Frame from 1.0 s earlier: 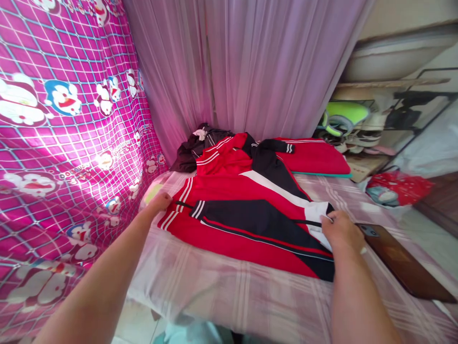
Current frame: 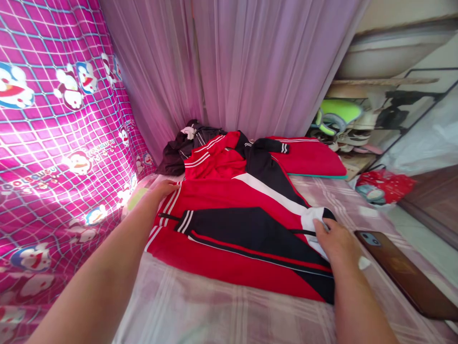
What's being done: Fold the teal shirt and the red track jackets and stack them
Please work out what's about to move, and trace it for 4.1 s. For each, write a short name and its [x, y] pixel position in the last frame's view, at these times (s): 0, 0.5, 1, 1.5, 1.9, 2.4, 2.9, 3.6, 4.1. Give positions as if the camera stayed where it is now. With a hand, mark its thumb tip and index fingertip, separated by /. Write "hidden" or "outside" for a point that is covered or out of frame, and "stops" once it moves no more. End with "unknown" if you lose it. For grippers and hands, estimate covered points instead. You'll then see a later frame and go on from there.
right hand: [317, 220]/[321, 221] [320, 221]/[323, 223] [301, 217]/[301, 211] [289, 234]/[283, 230] [302, 261]/[292, 254] [311, 255]/[299, 248] [320, 268]/[302, 262] [249, 247]/[248, 225] [326, 295]/[301, 269]

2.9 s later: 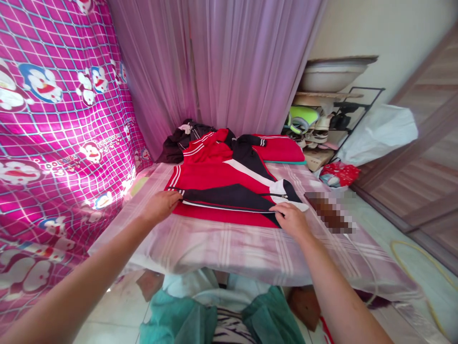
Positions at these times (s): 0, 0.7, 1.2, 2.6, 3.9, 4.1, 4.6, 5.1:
left hand: [179, 200]/[183, 200] [203, 202]/[203, 193] [182, 209]/[182, 204] [217, 186]/[216, 182] [218, 190]/[215, 182] [217, 190]/[213, 181] [218, 191]/[214, 182] [204, 175]/[205, 170]
right hand: [278, 212]/[268, 211] [233, 202]/[233, 191] [280, 227]/[267, 215] [248, 184]/[245, 187] [241, 162]/[240, 165] [245, 148]/[245, 150] [241, 142]/[239, 141] [254, 148]/[255, 151]

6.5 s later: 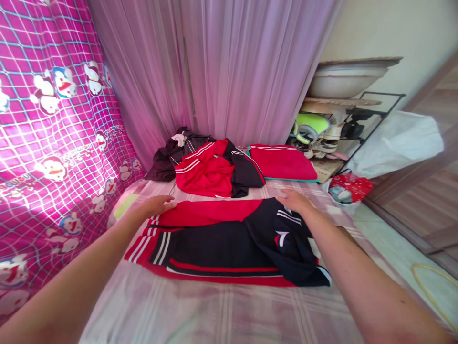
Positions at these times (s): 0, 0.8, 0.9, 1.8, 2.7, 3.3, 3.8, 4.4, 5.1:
red and black track jacket: [229, 242] [229, 242] [227, 240] [225, 238] [235, 239] [232, 238] [229, 235] [225, 236] [220, 236]
left hand: [176, 204]/[175, 200] [169, 199]/[166, 201] [171, 200]/[169, 199] [180, 204]/[184, 194] [260, 198]/[254, 183] [208, 201]/[203, 189] [175, 198]/[171, 192] [200, 204]/[200, 194] [194, 203]/[189, 194]
right hand: [276, 196]/[279, 190] [280, 196]/[282, 192] [278, 197]/[281, 192] [285, 197]/[285, 197] [276, 174]/[279, 177] [282, 219]/[271, 213] [272, 201]/[270, 203] [230, 206]/[226, 199] [254, 204]/[258, 197]

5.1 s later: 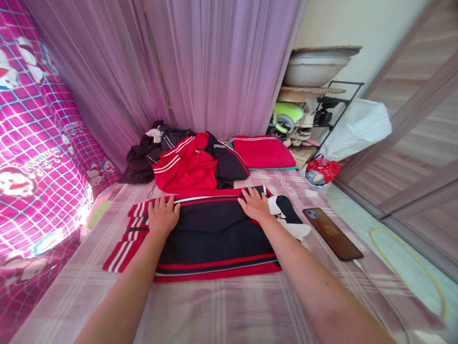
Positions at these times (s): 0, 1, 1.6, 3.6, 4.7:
red and black track jacket: [209, 234] [210, 231] [216, 233] [239, 225] [250, 227]
right hand: [240, 197]/[243, 190] [223, 213]/[226, 201] [221, 216]/[221, 204] [261, 231]/[261, 218] [288, 227]/[298, 204]

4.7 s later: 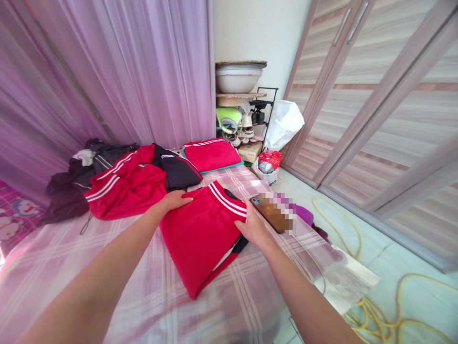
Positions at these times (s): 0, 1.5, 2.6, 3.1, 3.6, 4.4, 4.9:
red and black track jacket: [205, 232] [197, 239] [195, 241] [198, 247] [197, 238] [195, 243] [199, 241]
left hand: [194, 200]/[187, 199] [165, 216]/[154, 219] [170, 211]/[170, 204] [186, 214]/[180, 205] [191, 245]/[192, 230] [147, 243]/[150, 235] [150, 244]/[152, 245]
right hand: [237, 221]/[242, 198] [225, 202]/[228, 204] [207, 203]/[207, 194] [199, 212]/[204, 201] [195, 245]/[194, 230] [230, 228]/[223, 223] [240, 223]/[238, 219]

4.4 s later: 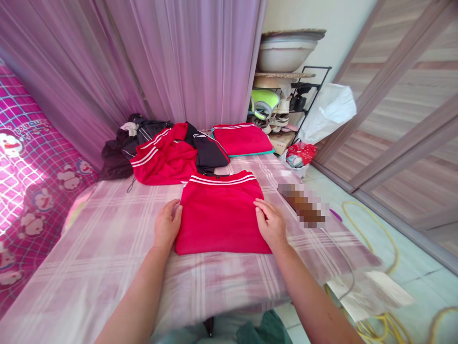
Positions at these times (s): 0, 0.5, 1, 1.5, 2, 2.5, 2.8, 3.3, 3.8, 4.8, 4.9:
left hand: [180, 207]/[181, 201] [182, 209]/[182, 210] [180, 249]/[184, 245] [181, 254]/[178, 252] [180, 245]/[179, 251] [176, 193]/[179, 195] [192, 183]/[188, 191] [185, 186]/[181, 188] [213, 191]/[208, 181] [203, 184]/[203, 181] [194, 179]/[193, 177]
right hand: [258, 208]/[250, 203] [267, 206]/[263, 203] [266, 207]/[262, 206] [266, 207]/[263, 206] [267, 211]/[264, 212] [264, 186]/[263, 188] [251, 178]/[253, 184] [251, 178]/[254, 179] [224, 189]/[227, 181] [233, 179]/[232, 176] [244, 173]/[247, 171]

